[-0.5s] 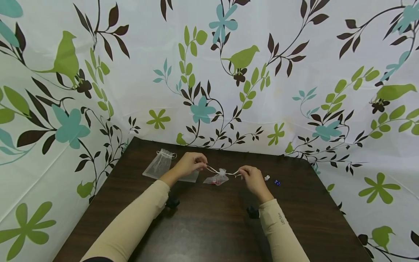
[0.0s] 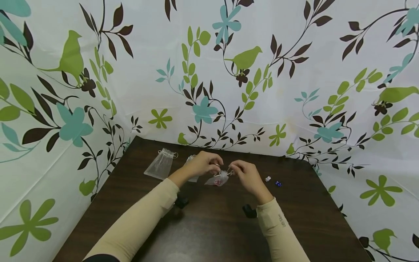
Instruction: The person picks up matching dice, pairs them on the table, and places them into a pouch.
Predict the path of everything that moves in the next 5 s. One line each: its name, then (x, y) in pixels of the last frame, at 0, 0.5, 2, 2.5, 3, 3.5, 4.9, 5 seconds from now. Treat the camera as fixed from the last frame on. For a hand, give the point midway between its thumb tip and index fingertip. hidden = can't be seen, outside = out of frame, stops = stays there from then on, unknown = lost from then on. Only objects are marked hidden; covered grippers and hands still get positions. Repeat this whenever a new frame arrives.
sheer pouch with red dice: (219, 179) (218, 189) (225, 174) (226, 171) (216, 175) stops
sheer white drawstring pouch: (192, 172) (192, 172) (192, 172) (192, 172) (192, 172) (192, 172) (196, 162) (195, 162)
left hand: (220, 170) (227, 175) (227, 154) (222, 151) (201, 152) (186, 161) (183, 166) (184, 165)
right hand: (229, 168) (225, 168) (225, 185) (225, 183) (225, 182) (225, 182) (226, 175) (225, 172)

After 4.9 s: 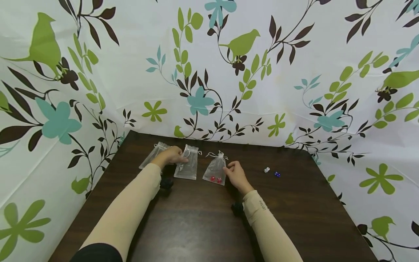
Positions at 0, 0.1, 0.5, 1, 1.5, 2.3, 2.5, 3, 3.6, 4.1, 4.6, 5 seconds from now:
sheer white drawstring pouch: (188, 163) (188, 163) (196, 158) (198, 159) (199, 157) (198, 160) (198, 162) (197, 162) (196, 163) (198, 165) stops
left hand: (180, 161) (180, 160) (189, 157) (190, 159) (191, 150) (189, 164) (187, 165) (189, 164) (188, 167) (189, 171) stops
right hand: (225, 169) (223, 165) (210, 160) (203, 161) (205, 160) (203, 163) (203, 164) (202, 165) (201, 166) (217, 162) (249, 165) (279, 172)

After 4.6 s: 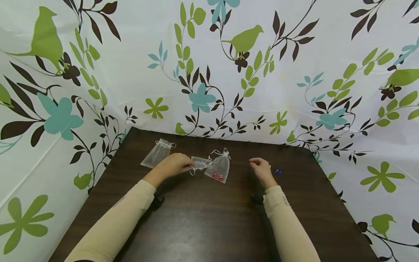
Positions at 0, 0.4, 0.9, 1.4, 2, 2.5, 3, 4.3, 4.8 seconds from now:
right hand: (251, 163) (280, 169) (281, 174) (282, 175) (278, 175) (277, 175) (272, 171) (259, 162) (257, 161)

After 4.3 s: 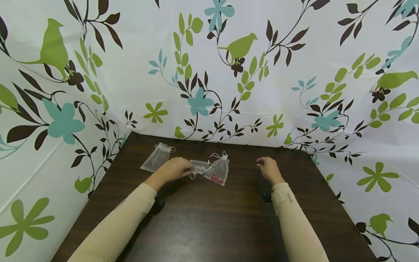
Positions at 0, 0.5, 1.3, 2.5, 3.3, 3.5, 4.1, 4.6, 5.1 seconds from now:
right hand: (257, 164) (255, 163) (249, 164) (241, 164) (237, 165) (236, 165) (232, 165) (230, 166) (228, 165)

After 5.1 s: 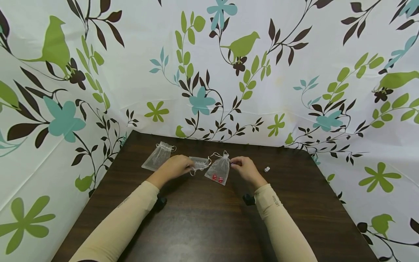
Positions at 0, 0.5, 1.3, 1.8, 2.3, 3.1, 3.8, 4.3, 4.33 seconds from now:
pair of blue dice: (230, 162) (228, 163) (223, 164) (221, 163) (217, 164) (209, 164) (205, 166) stops
right hand: (229, 165) (227, 165) (222, 165) (219, 165) (214, 166) (206, 167) (204, 169) stops

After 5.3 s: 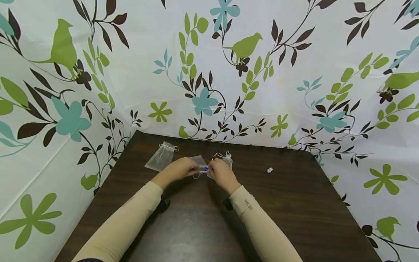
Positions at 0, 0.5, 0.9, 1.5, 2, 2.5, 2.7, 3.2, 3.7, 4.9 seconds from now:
left hand: (195, 174) (194, 175) (195, 175) (194, 174) (195, 169) (193, 163) (193, 161) (195, 157) (192, 152) (184, 154)
right hand: (207, 171) (203, 172) (203, 172) (204, 166) (204, 170) (203, 166) (204, 165) (207, 159) (208, 156) (211, 155)

